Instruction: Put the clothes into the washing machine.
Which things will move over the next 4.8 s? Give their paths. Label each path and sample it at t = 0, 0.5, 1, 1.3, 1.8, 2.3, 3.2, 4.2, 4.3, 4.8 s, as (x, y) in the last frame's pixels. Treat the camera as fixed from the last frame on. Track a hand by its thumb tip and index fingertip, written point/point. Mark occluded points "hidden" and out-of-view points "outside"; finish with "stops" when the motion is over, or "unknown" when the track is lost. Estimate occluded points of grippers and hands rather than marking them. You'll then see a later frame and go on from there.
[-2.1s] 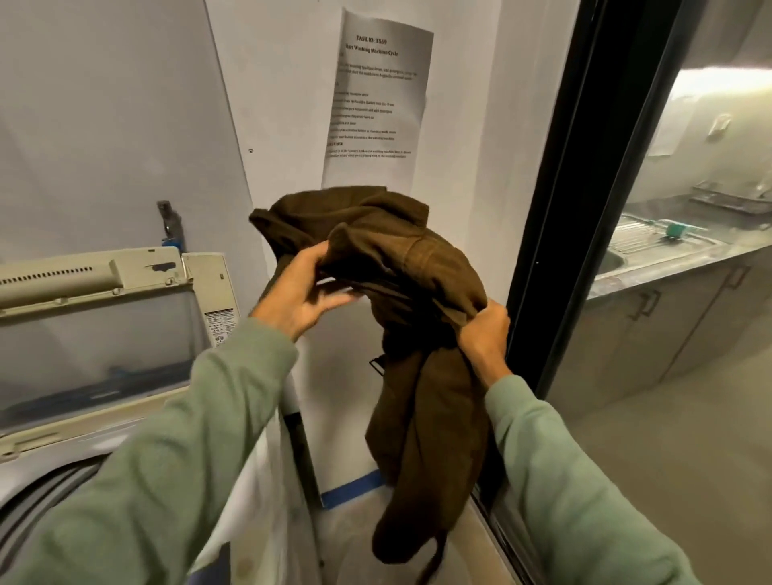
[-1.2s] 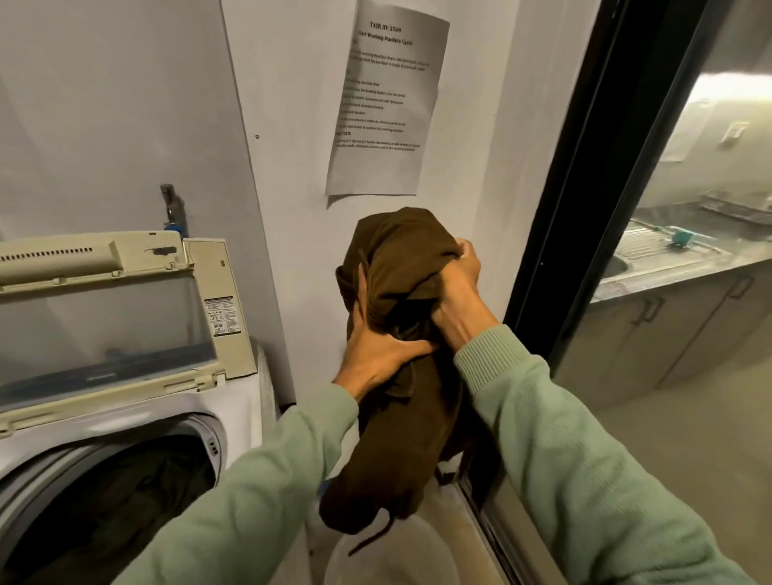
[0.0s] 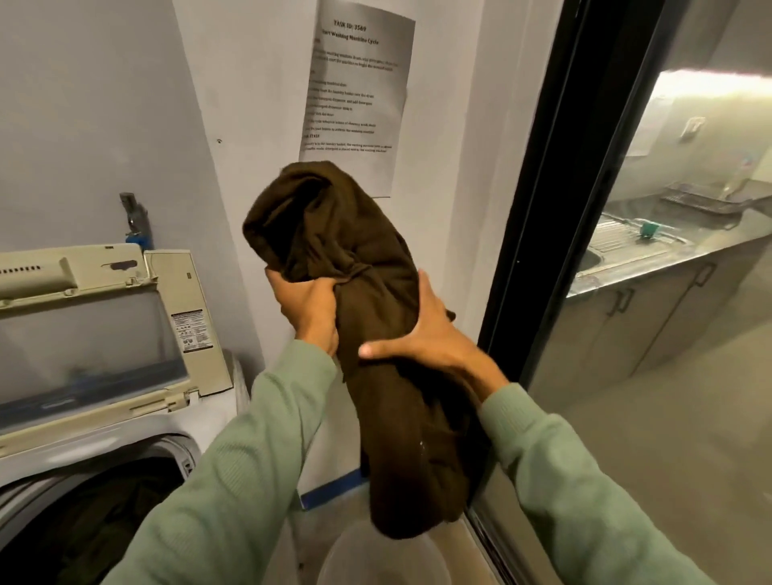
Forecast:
brown garment: (376, 326) (359, 277) (339, 305) (266, 317) outside outside (74, 536) (96, 524) (106, 526) (134, 529)
left hand: (337, 281)/(284, 256) (305, 285)/(318, 279) (258, 302)/(283, 309) (150, 335)/(196, 327) outside outside outside (55, 542)/(61, 494) (66, 557)/(75, 507) outside/(107, 520)
right hand: (357, 356)/(416, 266) (406, 353)/(462, 315) (376, 322)/(378, 310) (311, 365)/(303, 307) (17, 419)/(35, 307) outside/(1, 416) (91, 564)/(154, 492) (102, 552)/(109, 484) (121, 543)/(123, 487) (132, 555)/(161, 503)

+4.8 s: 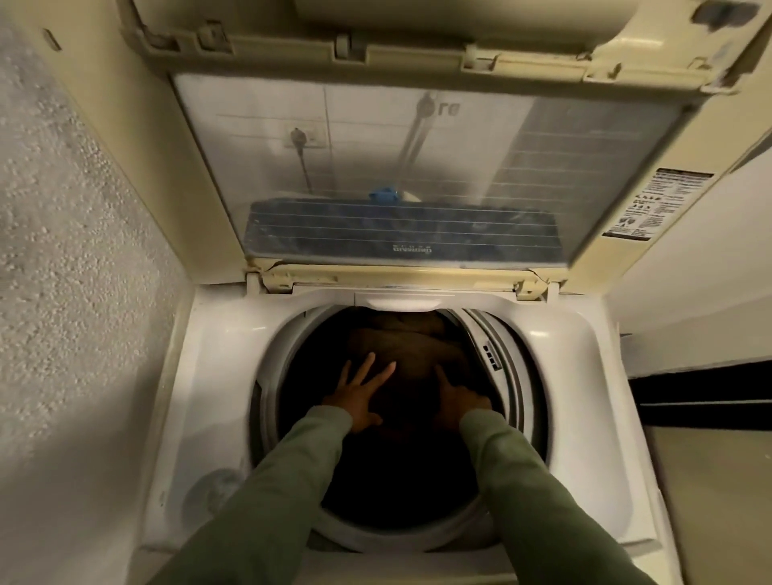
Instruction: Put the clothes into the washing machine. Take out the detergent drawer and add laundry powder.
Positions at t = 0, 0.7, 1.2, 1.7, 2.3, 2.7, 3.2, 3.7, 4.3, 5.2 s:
brown garment: (408, 374) (394, 401) stops
white detergent drawer: (401, 302) (401, 302) (401, 302) (401, 302) (402, 301) (402, 315) (404, 322) (413, 348) stops
left hand: (379, 420)/(393, 363) (348, 396)/(353, 378) (357, 336)/(359, 337) (335, 295)/(348, 308) (331, 284)/(358, 292) (353, 310)/(370, 322) (373, 321)/(376, 327) (350, 338)/(326, 334) (244, 521)/(226, 523) unknown
right hand: (425, 414)/(438, 363) (411, 389)/(422, 371) (426, 322)/(419, 329) (459, 289)/(433, 305) (462, 288)/(430, 290) (462, 288)/(433, 312) (454, 299)/(428, 321) (455, 325)/(446, 351) (267, 453)/(281, 463) unknown

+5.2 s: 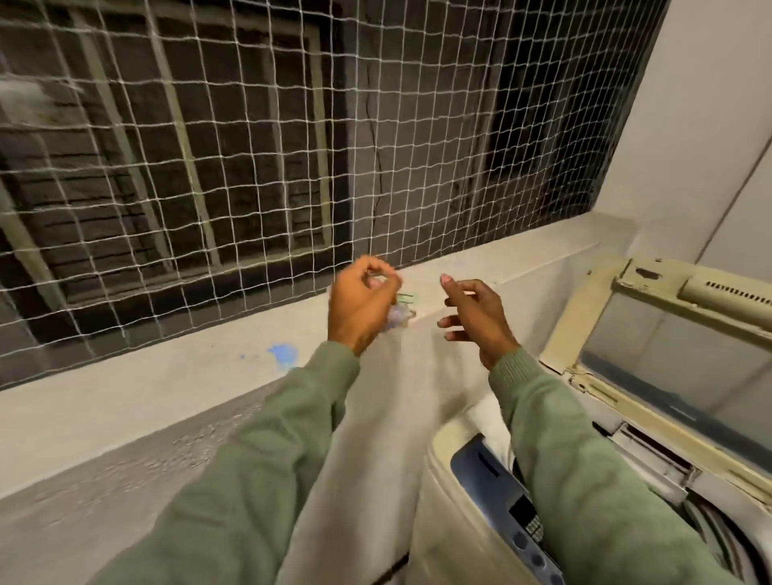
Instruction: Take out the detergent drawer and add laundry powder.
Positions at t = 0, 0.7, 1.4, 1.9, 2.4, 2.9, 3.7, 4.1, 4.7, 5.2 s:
clear tub of purple laundry powder: (393, 314) (371, 309) (502, 351) (586, 391) (612, 393) (617, 408) (620, 426) (629, 421) (640, 419) (643, 422)
small green scoop: (405, 298) (388, 294) (510, 330) (584, 383) (628, 387) (629, 397) (637, 408) (643, 435) (644, 436) (638, 436)
left hand: (395, 282)/(396, 281) (353, 307)/(343, 308) (483, 356)/(489, 342) (570, 393)/(574, 380) (593, 386)/(594, 381) (601, 387)/(600, 393) (612, 393)/(602, 406) (627, 390)/(614, 397) (637, 395)/(629, 400) (639, 405)/(630, 401)
right hand: (443, 276)/(446, 291) (395, 300)/(405, 291) (532, 338)/(525, 327) (609, 397)/(600, 389) (654, 397)/(646, 388) (649, 412)/(639, 402) (635, 390)/(635, 392) (659, 415)/(662, 425) (668, 431)/(668, 436) (660, 431)/(653, 435)

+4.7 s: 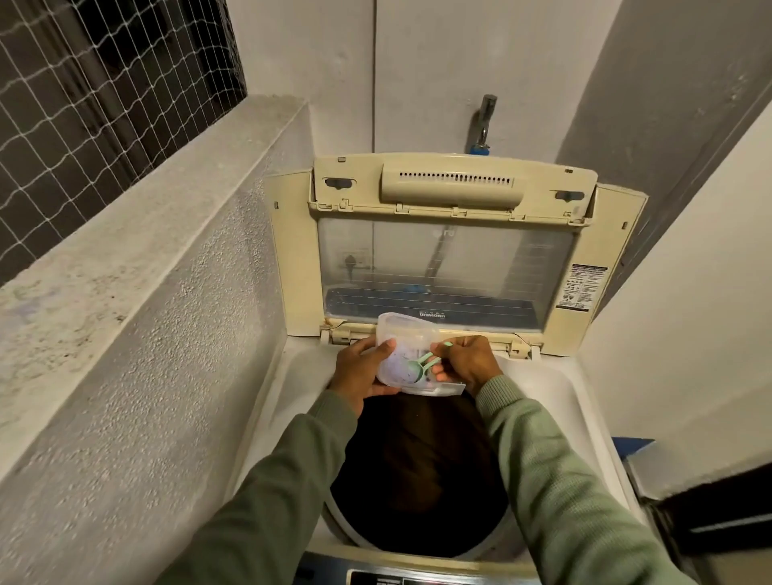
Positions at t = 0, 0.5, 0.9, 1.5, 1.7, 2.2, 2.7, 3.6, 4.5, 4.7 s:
clear tub of purple laundry powder: (407, 352) (410, 354) (389, 362) (373, 363) (375, 365) (377, 373) (377, 373) (390, 366) (401, 362) (408, 355)
small green scoop: (417, 367) (412, 369) (417, 362) (439, 355) (439, 361) (435, 359) (439, 365) (382, 369) (414, 369) (408, 365)
left hand: (395, 339)/(389, 340) (401, 350)/(391, 341) (371, 354)/(374, 355) (352, 359)/(353, 366) (353, 359)/(355, 365) (356, 365)/(359, 373) (356, 364)/(359, 372) (367, 358)/(373, 365) (386, 348)/(383, 352) (399, 345)/(392, 345)
right hand: (432, 350)/(434, 356) (426, 354)/(423, 358) (436, 346)/(436, 351) (465, 354)/(463, 354) (464, 360)/(461, 360) (455, 373)/(448, 358) (450, 362)/(447, 362) (403, 365)/(398, 363) (424, 343)/(425, 349) (427, 346)/(426, 353)

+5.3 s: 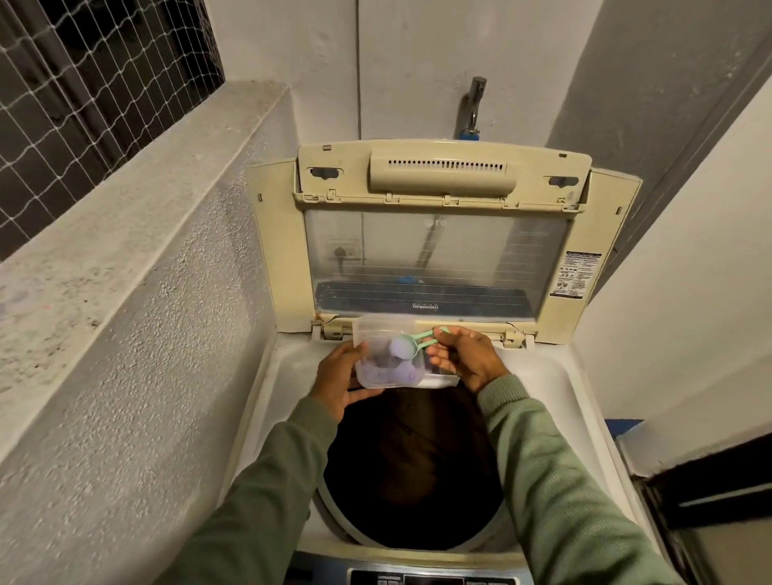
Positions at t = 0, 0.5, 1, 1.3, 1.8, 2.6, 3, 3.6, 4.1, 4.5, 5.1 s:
clear tub of purple laundry powder: (388, 353) (365, 357) (364, 358) (365, 358) (366, 359) (377, 357) (387, 356) (390, 350) (398, 345) (378, 358) (365, 365)
small green scoop: (410, 346) (430, 355) (434, 350) (433, 346) (432, 358) (410, 335) (393, 363) (407, 365) (398, 351) (425, 336) (434, 350)
left hand: (369, 345)/(368, 344) (344, 351)/(347, 354) (343, 352)/(346, 356) (344, 353)/(347, 356) (343, 353)/(347, 356) (357, 346)/(357, 350) (365, 342)/(368, 347) (376, 336)/(375, 334) (378, 336)/(380, 339) (353, 349)/(359, 358) (340, 357)/(344, 365)
right hand: (434, 335)/(433, 335) (460, 353)/(456, 348) (462, 355)/(452, 349) (460, 353)/(453, 344) (449, 354)/(443, 351) (436, 326)/(431, 326) (414, 345)/(404, 347) (419, 340)/(413, 344) (422, 343)/(417, 347) (453, 334)/(447, 333) (457, 358)/(450, 352)

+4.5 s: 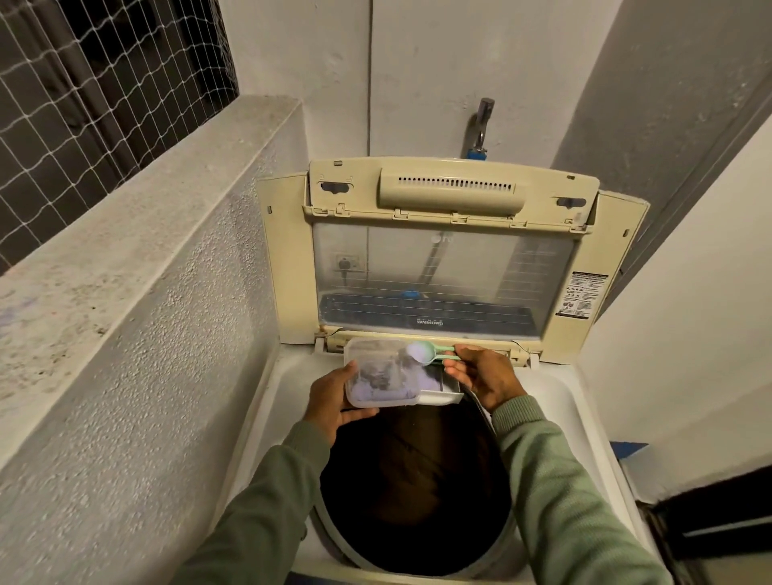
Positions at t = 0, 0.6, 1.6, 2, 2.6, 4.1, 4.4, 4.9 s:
clear tub of purple laundry powder: (381, 373) (367, 379) (367, 380) (380, 381) (413, 392) outside outside outside
small green scoop: (428, 352) (438, 366) (436, 370) (413, 354) (423, 380) outside outside outside
left hand: (356, 363)/(362, 372) (343, 370)/(346, 378) (343, 370)/(345, 376) (357, 372)/(360, 382) (386, 383)/(393, 386) outside outside unknown
right hand: (458, 351)/(451, 349) (461, 376)/(454, 369) (458, 373)/(447, 368) (444, 346)/(436, 344) (448, 374)/(447, 375) outside outside outside

